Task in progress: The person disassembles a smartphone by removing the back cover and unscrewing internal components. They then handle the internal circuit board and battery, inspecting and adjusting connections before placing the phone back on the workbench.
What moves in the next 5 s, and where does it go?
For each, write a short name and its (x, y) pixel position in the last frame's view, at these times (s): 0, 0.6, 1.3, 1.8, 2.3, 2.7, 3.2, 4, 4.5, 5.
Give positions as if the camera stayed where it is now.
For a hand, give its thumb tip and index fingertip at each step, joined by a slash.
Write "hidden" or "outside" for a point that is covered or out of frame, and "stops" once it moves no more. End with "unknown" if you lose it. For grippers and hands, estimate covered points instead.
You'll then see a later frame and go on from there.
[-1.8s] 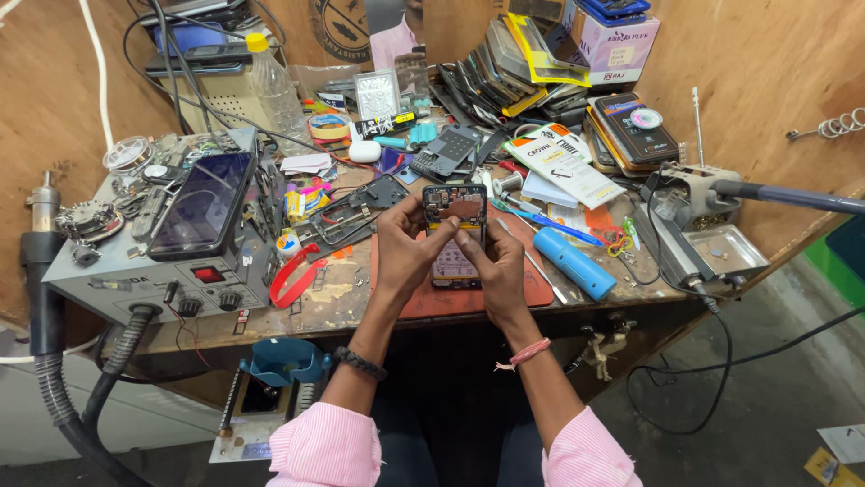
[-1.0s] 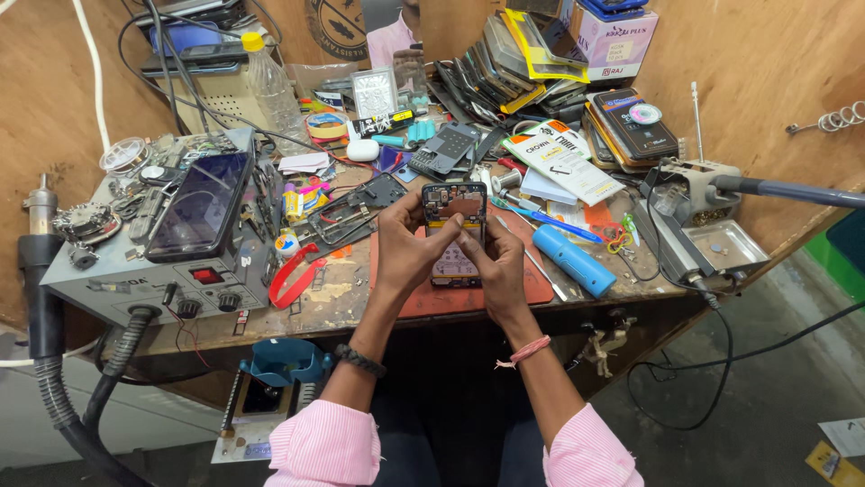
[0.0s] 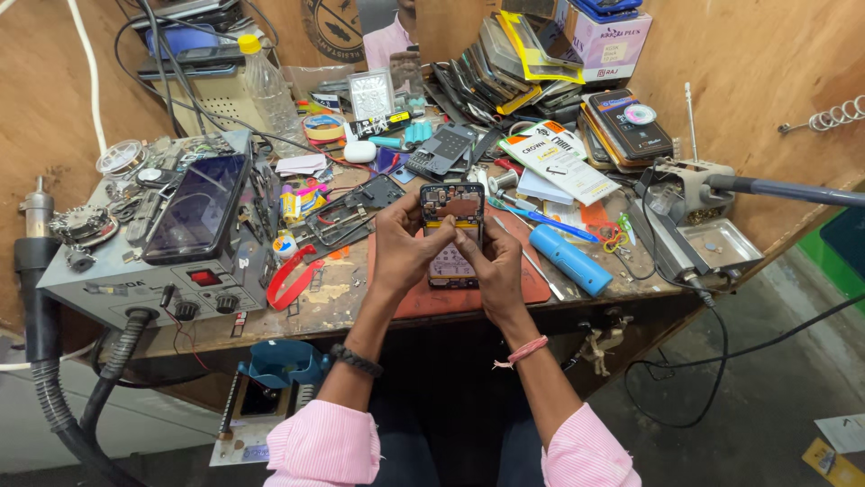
left hand: (454, 220)/(452, 203) (453, 228)/(453, 206) (454, 235)/(450, 218) (439, 220)/(436, 194) (451, 228)/(449, 205) (452, 233)/(454, 213) (457, 215)/(452, 197) (461, 220)/(452, 203) (455, 224)/(449, 204) (455, 230)/(435, 197)
right hand: (456, 236)/(454, 223) (465, 222)/(470, 225) (463, 230)/(465, 226) (444, 251)/(441, 234) (470, 241)/(447, 232) (475, 243)/(454, 229) (468, 246)/(447, 248) (465, 251)/(450, 252) (462, 253)/(448, 252) (469, 250)/(453, 249)

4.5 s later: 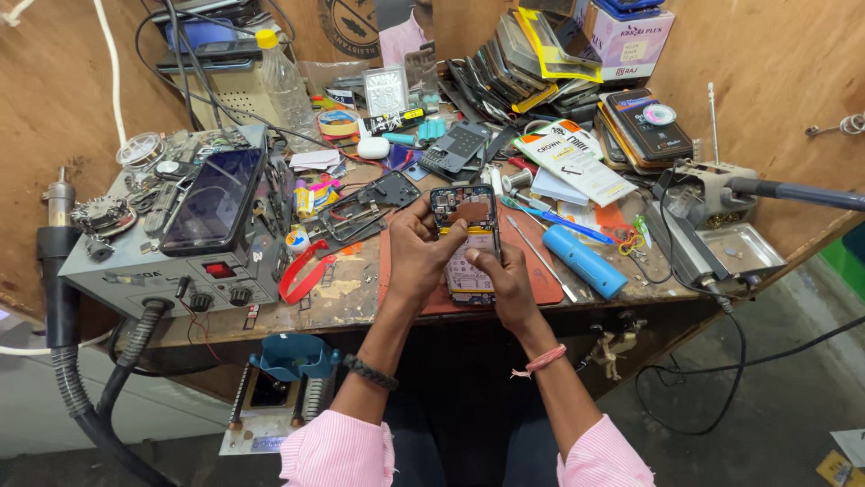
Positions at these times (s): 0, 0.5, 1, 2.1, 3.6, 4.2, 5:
left hand: (465, 223)/(461, 203) (466, 230)/(447, 196) (468, 229)/(461, 214) (474, 228)/(433, 186) (461, 224)/(450, 206) (462, 225)/(456, 207) (458, 230)/(458, 208)

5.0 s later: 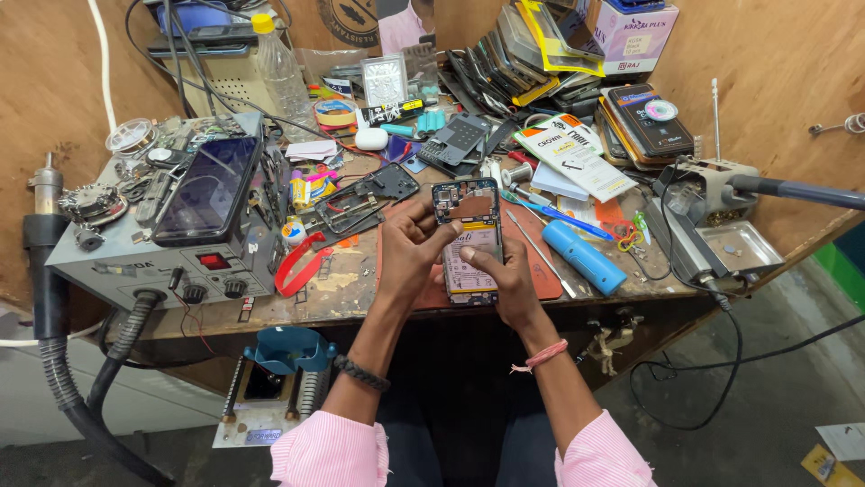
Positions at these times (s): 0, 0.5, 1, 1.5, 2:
opened smartphone without back cover: (469, 241) (466, 243) (478, 229) (448, 219) (458, 244)
left hand: (457, 224)/(457, 202) (459, 225)/(456, 205) (463, 228)/(436, 198) (426, 197)/(441, 216) (451, 221)/(465, 240)
right hand: (467, 255)/(453, 250) (465, 253)/(449, 248) (468, 238)/(460, 231) (462, 247)/(476, 200) (488, 246)/(475, 204)

